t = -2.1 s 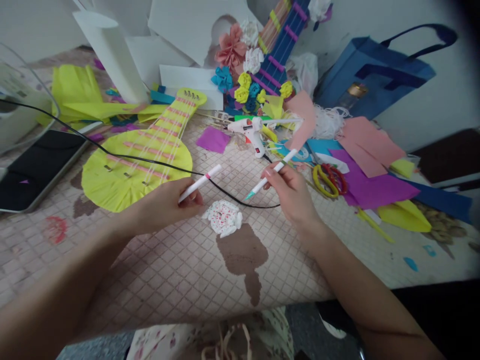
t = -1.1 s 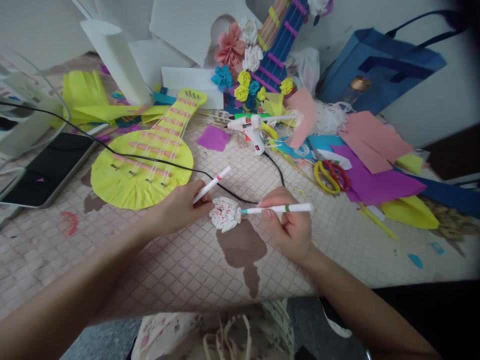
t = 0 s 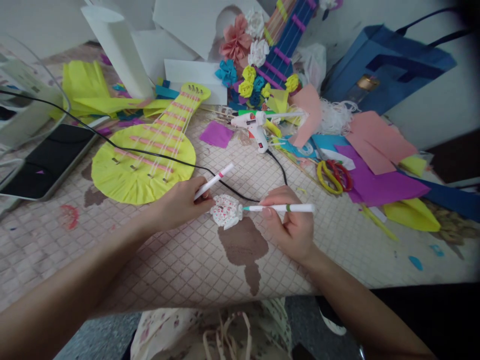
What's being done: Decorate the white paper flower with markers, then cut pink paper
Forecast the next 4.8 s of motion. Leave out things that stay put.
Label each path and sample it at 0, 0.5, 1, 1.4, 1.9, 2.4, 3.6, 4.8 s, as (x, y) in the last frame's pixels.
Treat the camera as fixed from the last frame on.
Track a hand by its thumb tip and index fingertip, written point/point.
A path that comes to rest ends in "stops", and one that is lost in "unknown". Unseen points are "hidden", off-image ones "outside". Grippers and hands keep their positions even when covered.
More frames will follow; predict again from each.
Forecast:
white marker with teal and green ends: (278, 208) (273, 213) (275, 227) (266, 239) (278, 240) (264, 236) (281, 231) (276, 210)
right hand: (264, 210)/(261, 209) (261, 216)/(257, 215) (257, 229)/(252, 225) (250, 239)/(245, 238) (257, 238)/(253, 236) (251, 236)/(247, 232) (262, 228)/(259, 224) (265, 213)/(259, 212)

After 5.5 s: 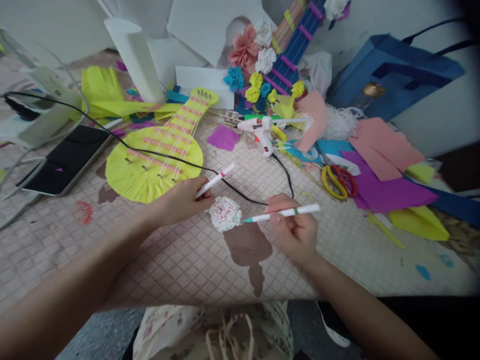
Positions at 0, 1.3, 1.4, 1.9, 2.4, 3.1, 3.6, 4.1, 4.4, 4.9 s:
white paper flower: (225, 213) (227, 213) (228, 213) (226, 217) (226, 224) (227, 224) (227, 224) (228, 226) stops
white marker with teal and green ends: (282, 213) (282, 178) (284, 178) (283, 183) (274, 195) (274, 200) (280, 195) (275, 196) (271, 195) (264, 195)
white marker with pink band: (215, 181) (220, 183) (223, 183) (221, 184) (219, 185) (219, 185) (220, 186) (221, 188) stops
left hand: (214, 200)/(207, 200) (222, 206)/(207, 202) (225, 207)/(210, 202) (223, 210)/(214, 201) (225, 220)/(219, 205) (225, 220)/(220, 205) (225, 221)/(220, 206) (227, 223)/(222, 207) stops
right hand: (272, 215)/(267, 215) (278, 175)/(272, 182) (278, 176)/(272, 183) (277, 181)/(271, 189) (269, 192)/(263, 201) (267, 198)/(264, 207) (273, 193)/(268, 201) (267, 196)/(261, 201) (265, 196)/(260, 199) (263, 193)/(256, 197)

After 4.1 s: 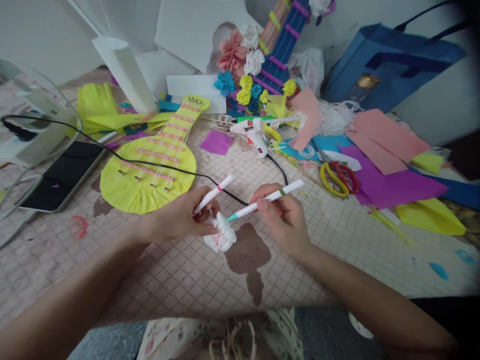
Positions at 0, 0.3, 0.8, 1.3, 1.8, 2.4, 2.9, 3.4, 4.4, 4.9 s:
white marker with teal and green ends: (265, 200) (261, 200) (254, 200) (260, 186) (253, 190) (257, 192) (253, 222) (257, 196) (289, 178) (262, 208)
white marker with pink band: (213, 194) (214, 194) (215, 195) (210, 192) (217, 196) (215, 202) (202, 179) (232, 211) (222, 189) (219, 192)
left hand: (220, 230)/(216, 214) (219, 231)/(216, 215) (220, 232)/(217, 214) (220, 214)/(203, 217) (220, 211)/(209, 220) (226, 210)/(216, 220) (221, 199)/(225, 181) (220, 208)/(224, 212) (225, 213)/(219, 209) (220, 216)/(212, 211)
right hand: (256, 201)/(251, 207) (255, 200)/(250, 204) (252, 198)/(246, 202) (258, 187)/(251, 185) (246, 191)/(239, 193) (245, 194)/(240, 196) (240, 199)/(231, 217) (245, 202)/(234, 202) (284, 174)/(275, 182) (248, 213)/(246, 214)

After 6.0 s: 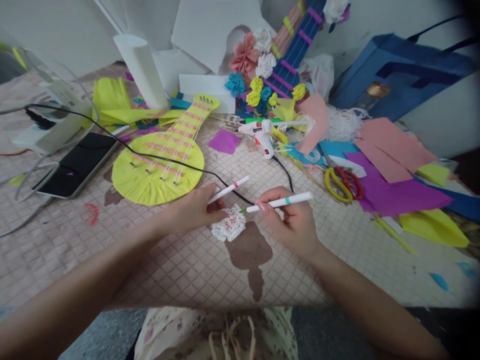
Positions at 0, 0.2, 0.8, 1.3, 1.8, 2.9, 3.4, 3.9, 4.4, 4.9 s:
white marker with teal and green ends: (276, 203) (269, 209) (270, 214) (257, 226) (261, 220) (253, 218) (252, 213) (266, 204) (274, 202) (274, 195)
right hand: (260, 207)/(258, 210) (255, 213)/(255, 217) (253, 220)/(253, 225) (243, 232)/(241, 235) (243, 226)/(240, 225) (238, 223)/(234, 221) (240, 217)/(236, 216) (251, 208)/(249, 211) (257, 205)/(256, 209) (261, 197)/(260, 204)

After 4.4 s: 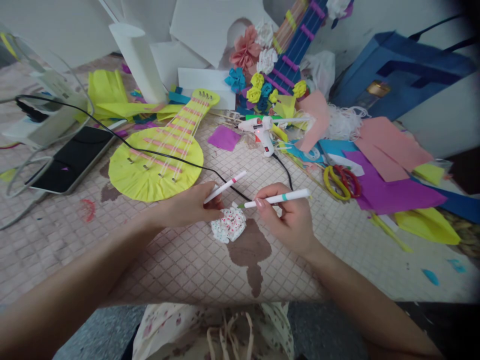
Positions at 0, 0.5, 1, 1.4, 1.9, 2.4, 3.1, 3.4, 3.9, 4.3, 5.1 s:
white paper flower: (229, 224) (230, 225) (231, 227) (230, 228) (230, 229) (228, 229) (227, 227) (227, 227) (229, 223) (229, 224) (223, 195)
white marker with teal and green ends: (274, 199) (274, 192) (274, 199) (281, 194) (280, 191) (277, 192) (272, 193) (272, 194) (276, 189) (280, 187) (296, 187)
white marker with pink band: (225, 187) (228, 187) (229, 187) (228, 189) (226, 190) (224, 190) (221, 189) (221, 188) (221, 188) (226, 189) (213, 166)
left hand: (224, 215)/(218, 208) (231, 219)/(219, 208) (232, 221)/(221, 208) (230, 223)/(223, 211) (227, 224)/(222, 212) (223, 224)/(218, 211) (221, 223)/(217, 210) (221, 224)/(216, 209) (223, 221)/(220, 208) (228, 216)/(220, 210) (220, 192)/(213, 192)
right hand: (257, 202)/(256, 206) (261, 194)/(260, 201) (259, 202)/(258, 208) (268, 195)/(267, 203) (268, 192)/(267, 201) (267, 190)/(266, 199) (264, 189)/(265, 199) (263, 191)/(263, 201) (269, 187)/(268, 196) (273, 184)/(273, 193) (290, 185)/(283, 188)

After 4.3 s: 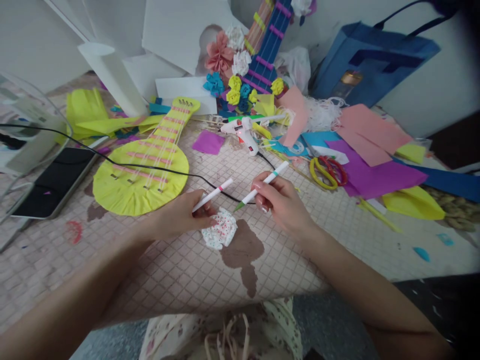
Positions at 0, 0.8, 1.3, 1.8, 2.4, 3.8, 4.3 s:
white paper flower: (219, 228) (207, 200) (206, 196) (205, 189) (204, 186) (209, 185) (211, 186)
white marker with teal and green ends: (261, 186) (272, 184) (269, 185) (269, 188) (256, 215) (240, 231) (237, 238)
white marker with pink band: (212, 194) (195, 173) (193, 171) (192, 169) (188, 178) (183, 188) (183, 189)
left hand: (216, 221)/(209, 215) (203, 198)/(198, 198) (203, 193)/(201, 195) (201, 190)/(199, 190) (200, 190)/(202, 185) (201, 189)/(200, 191) (203, 190)/(201, 191)
right hand: (254, 183)/(256, 192) (266, 183)/(261, 187) (264, 186)/(257, 187) (262, 190)/(258, 187) (246, 217)/(235, 210) (232, 226)/(216, 222) (228, 229)/(211, 226)

